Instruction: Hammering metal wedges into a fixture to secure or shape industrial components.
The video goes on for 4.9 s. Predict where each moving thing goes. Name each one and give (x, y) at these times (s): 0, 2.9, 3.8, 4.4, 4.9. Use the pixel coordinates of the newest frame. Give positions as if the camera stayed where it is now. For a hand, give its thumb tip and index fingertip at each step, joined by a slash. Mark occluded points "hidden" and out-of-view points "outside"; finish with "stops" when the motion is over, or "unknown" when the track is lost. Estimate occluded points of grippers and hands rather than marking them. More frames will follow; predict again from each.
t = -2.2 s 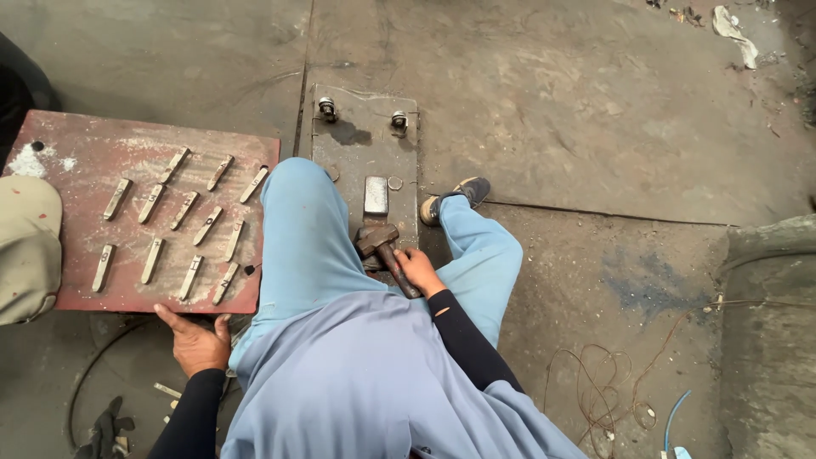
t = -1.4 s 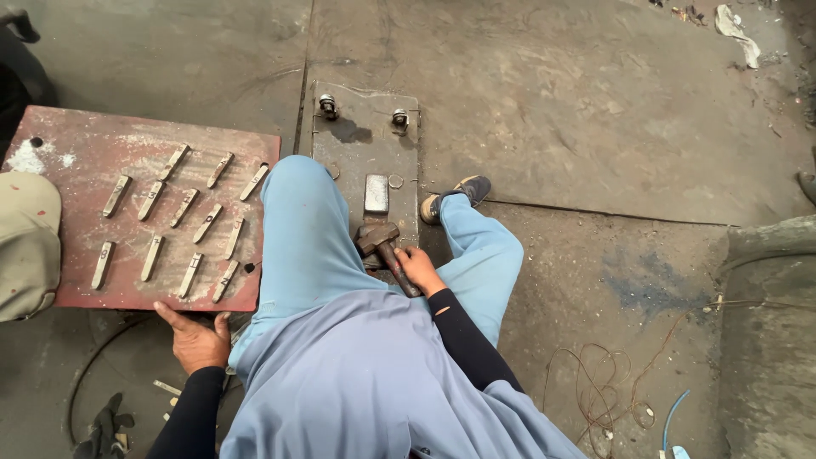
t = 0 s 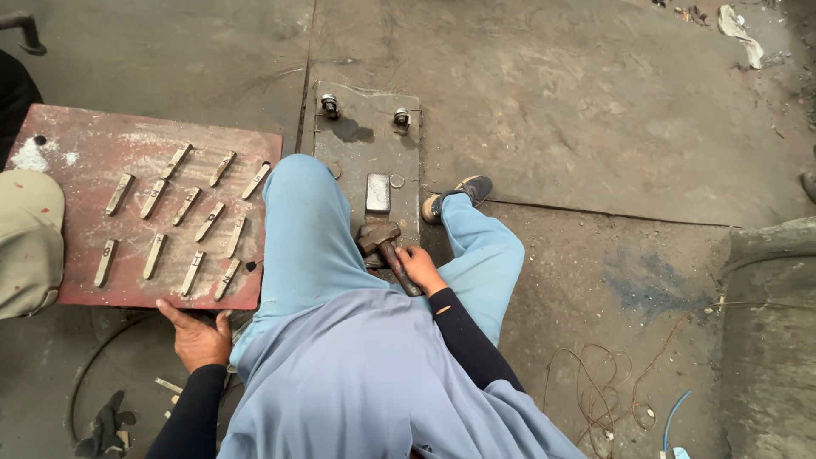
short-handled sledge hammer: (385, 247) (388, 224) (407, 194) (421, 211) (580, 162)
dark gas cylinder with collar: hidden (384, 124) (365, 189) stops
steel letter punch marked N: (227, 279) (227, 279) (243, 234) (370, 180) (399, 174)
left hand: (227, 312)/(153, 304) (340, 73)/(344, 86) (259, 228)/(237, 205) (383, 172)/(379, 161) (396, 171)/(397, 161)
right hand: (397, 247)/(403, 255) (433, 84)/(426, 100) (404, 204)/(415, 198) (412, 219)/(415, 222) (557, 183)/(567, 174)

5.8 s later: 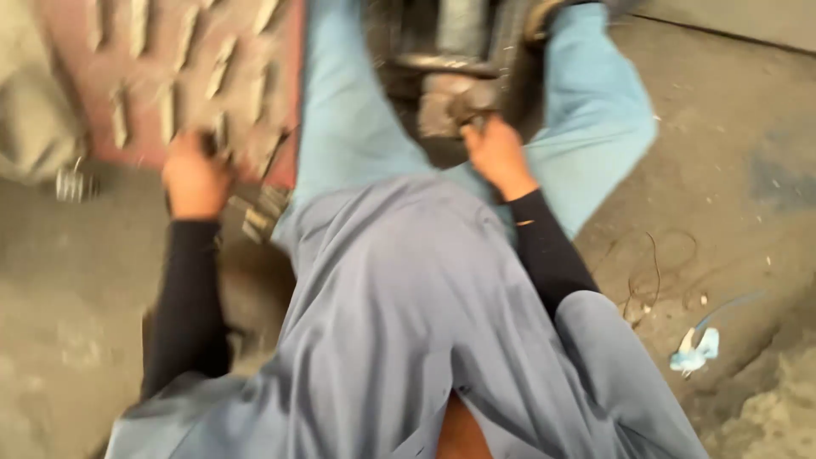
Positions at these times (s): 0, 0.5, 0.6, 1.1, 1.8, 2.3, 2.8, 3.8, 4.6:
short-handled sledge hammer: (476, 115) (530, 102) (582, 57) (485, 81) (472, 110) (472, 110) (472, 110) (504, 131) (778, 163)
dark gas cylinder with collar: (449, 18) (449, 18) (449, 18) (449, 18) outside (467, 31) (455, 28) (490, 62) (490, 62)
steel letter punch marked H: (221, 133) outside (495, 5) outside (253, 125) stops
steel letter punch marked S: (267, 13) (267, 13) (267, 13) (267, 13) (267, 13) (267, 13) (267, 13) (473, 54) (501, 70)
left hand: (229, 152)/(209, 134) (483, 13)/outside (483, 21)/(491, 4) outside (410, 11)/outside (422, 36)/(413, 51) (462, 47)/(436, 37) (484, 68)/(479, 50) (483, 76)/(490, 65)
right hand: (469, 130)/(486, 123) (506, 117)/(507, 123) (547, 83)/(549, 88) (470, 105)/(480, 100) outside (532, 55)/(512, 66) (514, 50)/(486, 61) (488, 144)/(503, 132) (565, 126)/(574, 117)

